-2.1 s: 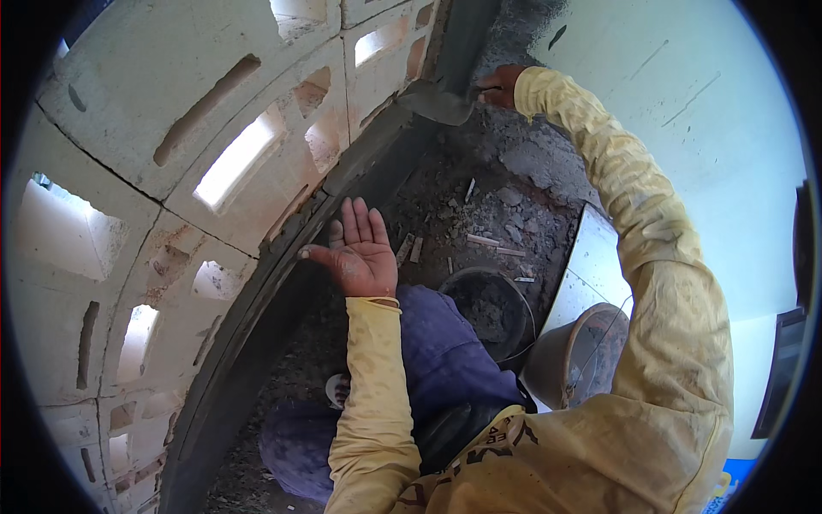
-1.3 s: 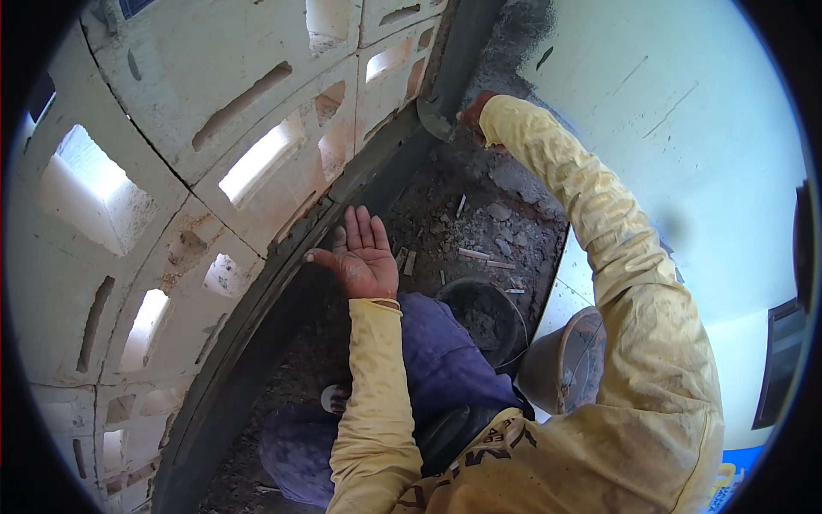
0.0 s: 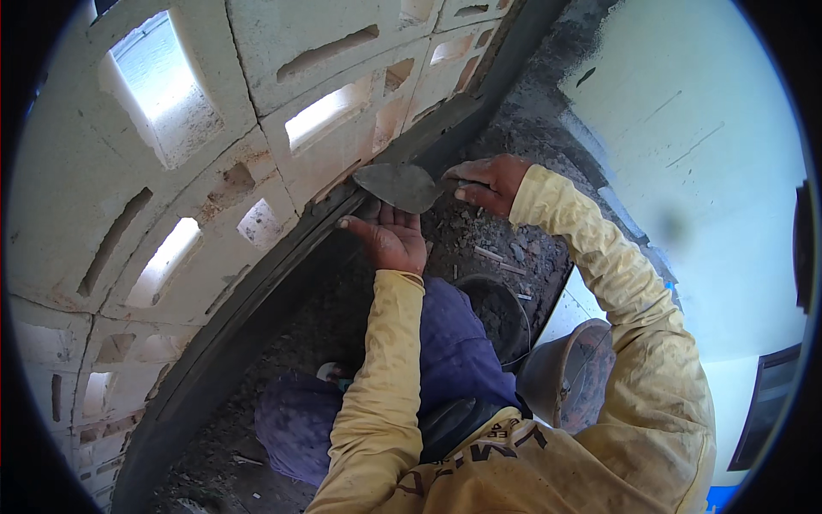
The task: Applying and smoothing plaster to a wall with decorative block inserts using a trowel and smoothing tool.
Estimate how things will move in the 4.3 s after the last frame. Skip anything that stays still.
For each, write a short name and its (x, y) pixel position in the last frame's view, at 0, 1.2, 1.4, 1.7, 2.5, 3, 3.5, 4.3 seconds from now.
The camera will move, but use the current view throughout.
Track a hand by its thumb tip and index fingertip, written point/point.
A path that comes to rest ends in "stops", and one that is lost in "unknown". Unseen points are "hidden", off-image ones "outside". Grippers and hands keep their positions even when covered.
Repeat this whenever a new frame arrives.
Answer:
pointed steel trowel with blue handle: (414, 188) (437, 172) (450, 156) (471, 139) (421, 207) (363, 227) (381, 261) (423, 169)
left hand: (339, 224)/(377, 190) (334, 224)/(363, 200) (334, 225)/(365, 200) (335, 225)/(365, 200) (338, 223)/(371, 211) (354, 230)/(367, 225) (360, 218)/(367, 213) (346, 218)/(365, 223)
right hand: (464, 194)/(453, 175) (437, 204)/(446, 191) (449, 188)/(459, 177) (468, 169)/(480, 161) (445, 241)/(442, 241) (374, 245)/(376, 252) (433, 267)/(436, 250) (466, 160)/(464, 148)

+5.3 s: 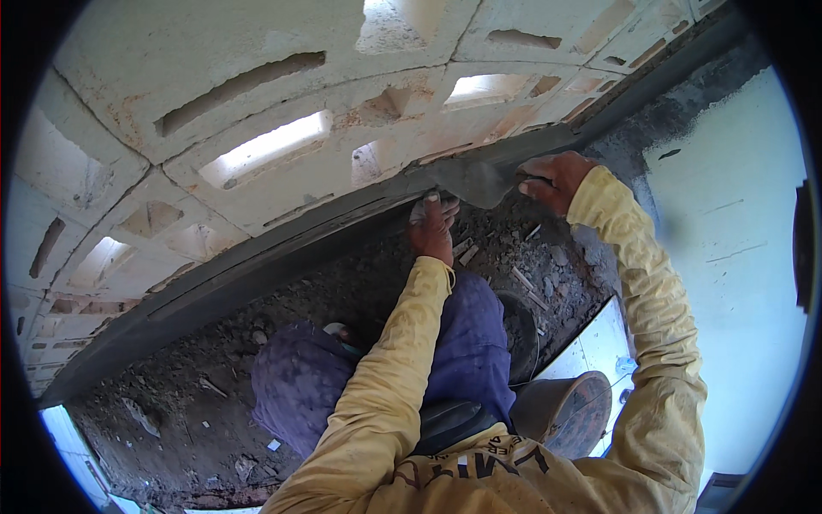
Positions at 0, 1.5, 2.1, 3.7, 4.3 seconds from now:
pointed steel trowel with blue handle: (483, 182) (508, 194) (385, 231) (493, 335) (493, 325)
left hand: (433, 193)/(440, 195) (443, 193)/(445, 188) (447, 202)/(442, 193) (427, 185)/(429, 185) (425, 186)/(430, 188)
right hand: (533, 188)/(534, 173) (551, 207)/(549, 192) (433, 243)/(435, 217) (515, 348)/(521, 342) (490, 331)/(485, 330)

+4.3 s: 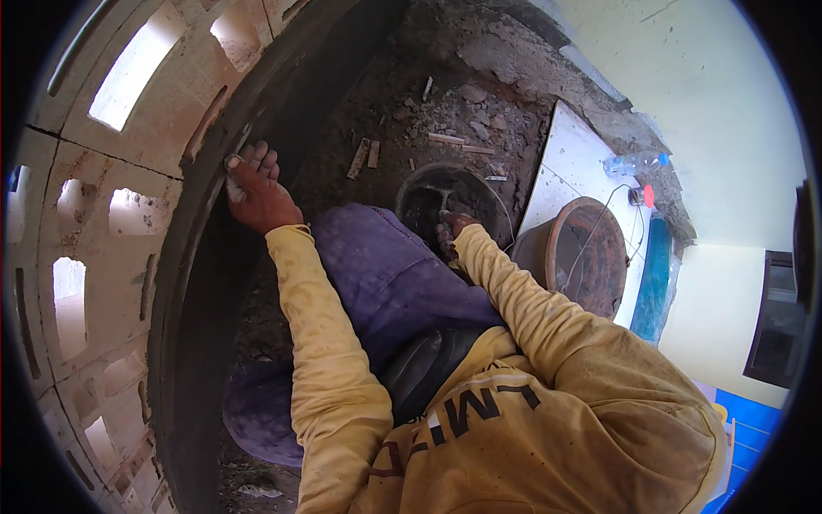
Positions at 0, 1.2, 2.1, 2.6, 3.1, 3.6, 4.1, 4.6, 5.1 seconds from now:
pointed steel trowel with blue handle: (443, 206) (179, 292) (171, 338) (238, 161) (328, 50) (434, 222) (438, 199) (465, 172) (287, 128)
left hand: (230, 158)/(251, 148) (292, 137)/(281, 133) (307, 154)/(294, 149) (268, 147)/(259, 140) (242, 154)/(255, 144) (231, 158)/(251, 150) (231, 158)/(250, 149) (232, 159)/(251, 149) (246, 156)/(256, 145)
right hand: (444, 213)/(439, 214) (215, 245)/(182, 247) (193, 304)/(171, 300) (296, 116)/(254, 105) (398, 27)/(370, 10) (451, 225)/(454, 232) (438, 207)/(434, 213) (478, 206)/(466, 205) (373, 118)/(339, 93)

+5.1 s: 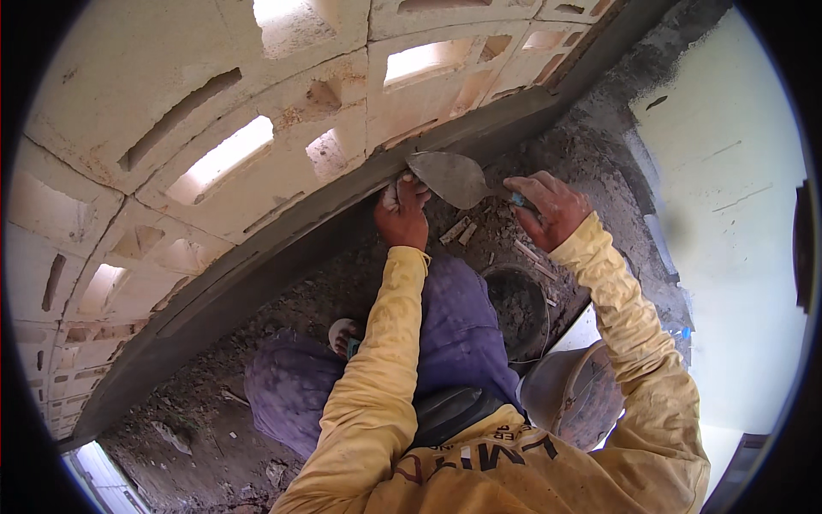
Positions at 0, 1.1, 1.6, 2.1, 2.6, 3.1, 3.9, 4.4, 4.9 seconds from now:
pointed steel trowel with blue handle: (465, 182) (500, 135) (434, 158) (452, 150) (451, 173) (417, 173) (500, 137) (534, 292) (501, 290)
right hand: (525, 213)/(516, 183) (551, 135)/(535, 112) (498, 156)/(482, 129) (515, 146)/(495, 124) (522, 176)/(504, 149) (474, 166)/(451, 143) (553, 146)/(539, 125) (558, 297)/(560, 286) (509, 308)/(517, 310)

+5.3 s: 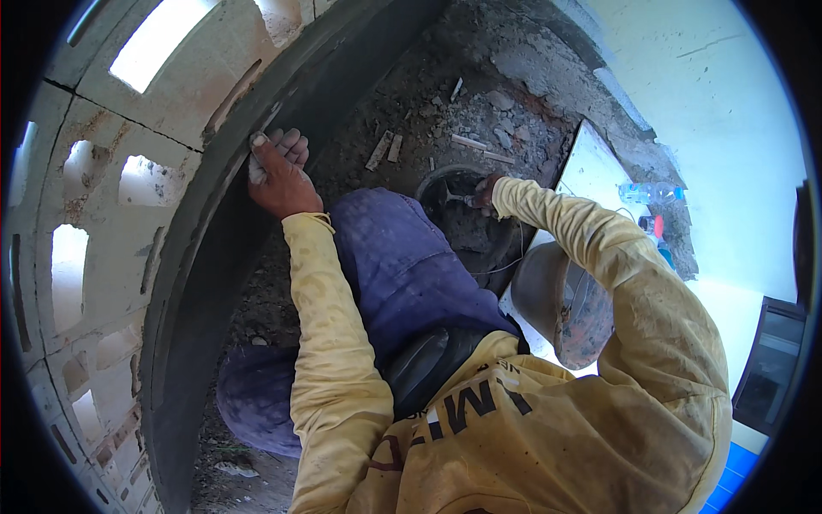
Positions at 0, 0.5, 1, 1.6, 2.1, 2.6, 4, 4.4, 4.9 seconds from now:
pointed steel trowel with blue handle: (447, 197) (478, 168) (254, 134) (287, 126) (260, 131) (333, 83) (276, 112) (396, 29) (212, 206)
left hand: (253, 136)/(278, 133) (263, 136)/(284, 132) (278, 140)/(282, 133) (284, 140)/(283, 132) (274, 145)/(276, 137) (275, 135)/(292, 133) (271, 144)/(281, 137) (272, 133)/(287, 132) (274, 158)/(274, 135)
right hand: (469, 203)/(478, 203) (528, 168)/(524, 156) (352, 108)/(311, 94) (378, 88)/(334, 74) (340, 88)/(300, 72) (418, 51)/(388, 25) (353, 75)/(318, 55) (465, 25)/outside (276, 161)/(237, 148)

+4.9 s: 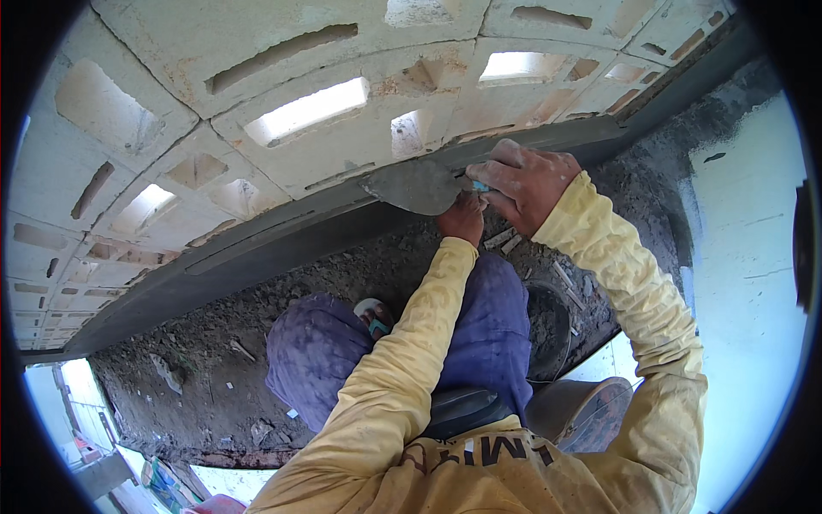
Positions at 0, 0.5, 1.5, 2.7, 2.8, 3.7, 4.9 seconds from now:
pointed steel trowel with blue handle: (430, 188) (432, 203) (484, 208) (629, 157) (634, 161) (597, 150) (413, 256)
left hand: (449, 188)/(457, 172) (465, 187)/(466, 177) (444, 178)/(460, 172) (463, 169)/(470, 177) (465, 169)/(470, 176) (468, 169)/(487, 171) (480, 169)/(492, 166)
right hand: (498, 200)/(484, 172) (505, 220)/(488, 187) (547, 233)/(545, 202) (657, 179)/(656, 159) (659, 185)/(661, 167) (619, 170)/(627, 162) (476, 281)/(473, 245)

